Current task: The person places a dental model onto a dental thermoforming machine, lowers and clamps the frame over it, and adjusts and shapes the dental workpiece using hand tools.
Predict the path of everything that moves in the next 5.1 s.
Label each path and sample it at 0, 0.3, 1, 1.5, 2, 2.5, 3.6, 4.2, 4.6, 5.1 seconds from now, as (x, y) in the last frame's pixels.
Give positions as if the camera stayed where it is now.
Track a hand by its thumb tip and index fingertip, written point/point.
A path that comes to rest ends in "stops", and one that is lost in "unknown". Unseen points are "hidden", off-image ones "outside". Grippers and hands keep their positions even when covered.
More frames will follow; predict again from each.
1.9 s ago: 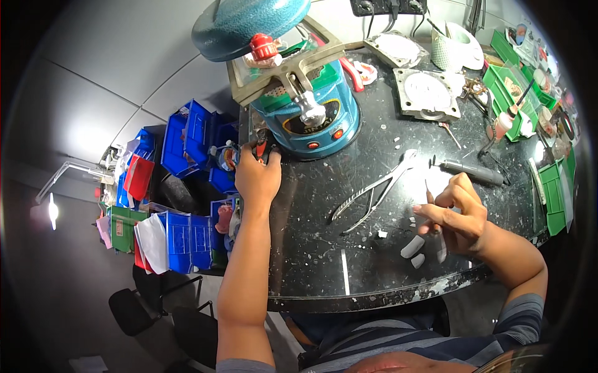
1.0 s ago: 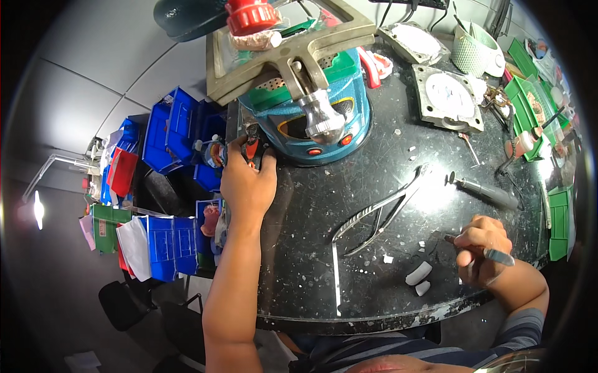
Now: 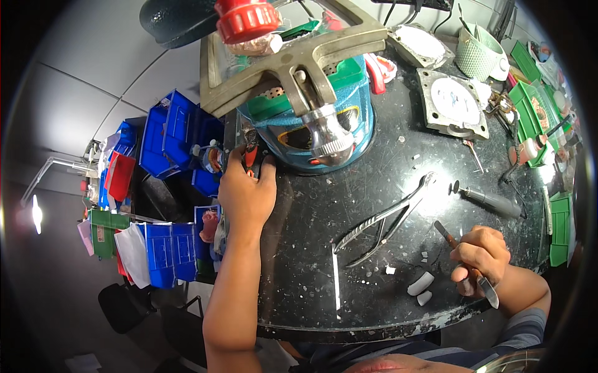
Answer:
right hand: (449, 281)/(456, 252) (449, 281)/(456, 253) (447, 274)/(456, 247) (448, 267)/(456, 245) (447, 268)/(456, 246) (444, 263)/(456, 245) (442, 265)/(454, 245) (444, 269)/(454, 246) stops

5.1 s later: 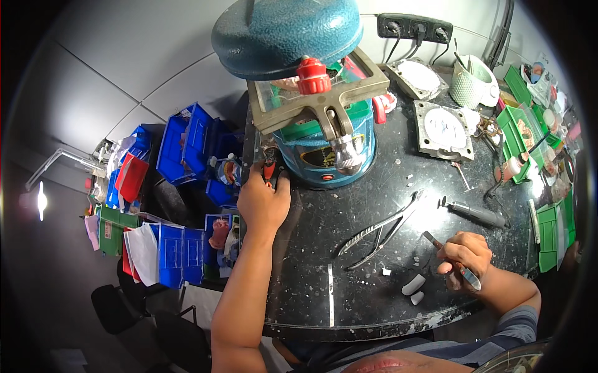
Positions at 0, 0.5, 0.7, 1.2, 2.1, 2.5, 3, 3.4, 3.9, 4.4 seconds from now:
scraper with orange and black handle: (270, 163) (265, 163) (231, 155) (210, 182) (270, 155) (256, 162) stops
wax knife with wooden grip: (452, 259) (451, 261) (450, 258) (456, 252) (452, 255) (453, 258) (457, 262) (473, 254) (507, 97) (420, 47)
left hand: (284, 173)/(266, 162) (276, 169)/(263, 161) (240, 163)/(232, 159) (210, 201)/(194, 180) (256, 185)/(230, 170) (249, 203)/(218, 188) (248, 206)/(216, 190) (250, 205)/(219, 191) (251, 205)/(220, 189) (256, 204)/(222, 189)
right hand: (435, 271)/(443, 252) (435, 270)/(442, 252) (433, 263)/(441, 249) (437, 248)/(444, 245) (433, 250)/(442, 248) (432, 258)/(443, 250) (438, 266)/(447, 251) (451, 249)/(453, 242) (536, 107)/(508, 84) (417, 33)/(411, 37)

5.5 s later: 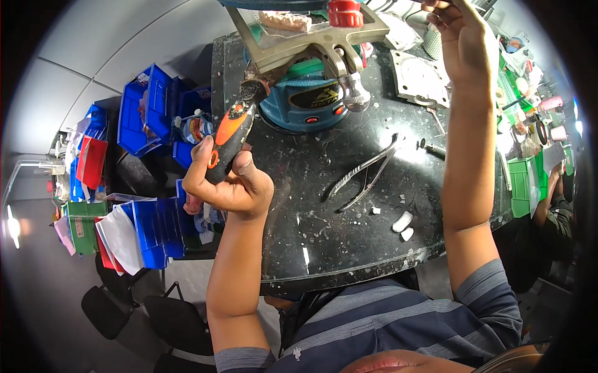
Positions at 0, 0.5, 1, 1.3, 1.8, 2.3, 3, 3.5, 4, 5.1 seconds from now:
wax knife with wooden grip: (425, 2) (379, 2) (369, 3) (367, 3) (366, 2) outside (392, 38) (377, 42) (366, 44) (443, 12)
right hand: outside outside outside outside outside/(365, 5) outside (371, 45)/(379, 39) (363, 58)/(371, 41) (362, 51)/(361, 45) outside/(436, 5)

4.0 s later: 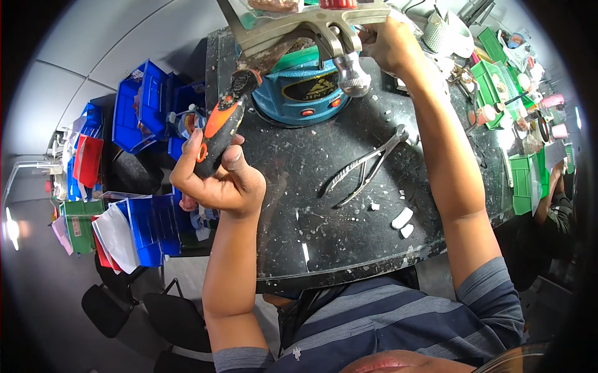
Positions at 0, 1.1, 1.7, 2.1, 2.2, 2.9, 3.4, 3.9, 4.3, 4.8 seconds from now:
wax knife with wooden grip: (368, 36) (448, 4) outside hidden hidden hidden outside outside outside (400, 5)
left hand: (236, 141)/(192, 132) (237, 143)/(198, 129) (235, 144)/(195, 130) (238, 141)/(192, 131) (238, 141)/(194, 131) (237, 142)/(195, 129) (239, 140)/(193, 131) (242, 140)/(198, 129) (240, 142)/(196, 129) (245, 130)/(194, 120)
right hand: (364, 43)/(363, 37) outside outside outside outside outside outside outside outside outside/(395, 8)

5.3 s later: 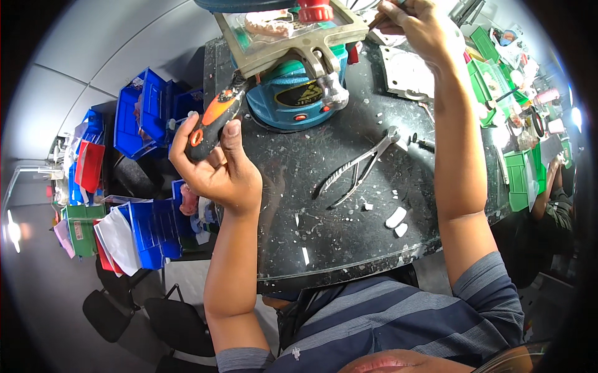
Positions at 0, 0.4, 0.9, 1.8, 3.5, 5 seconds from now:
wax knife with wooden grip: (385, 13) (382, 19) (373, 65) (369, 69) hidden outside
metal clamp frame with red knob: (293, 35) (293, 35) (301, 33) (304, 30) (294, 33) (294, 33)
left hand: (231, 120)/(192, 115) (234, 116)/(193, 108) (228, 112)/(198, 104) (223, 110)/(201, 94) unknown
right hand: (382, 1)/(380, 12) outside/(390, 10) (357, 44)/(361, 42) (356, 39)/(358, 28) unknown

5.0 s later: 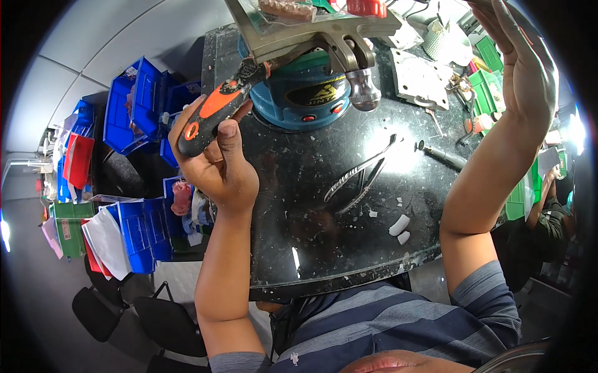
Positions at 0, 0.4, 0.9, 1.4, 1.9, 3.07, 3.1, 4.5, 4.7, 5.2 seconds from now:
wax knife with wooden grip: (486, 5) (487, 4) (488, 5) (490, 6) hidden outside outside outside stops

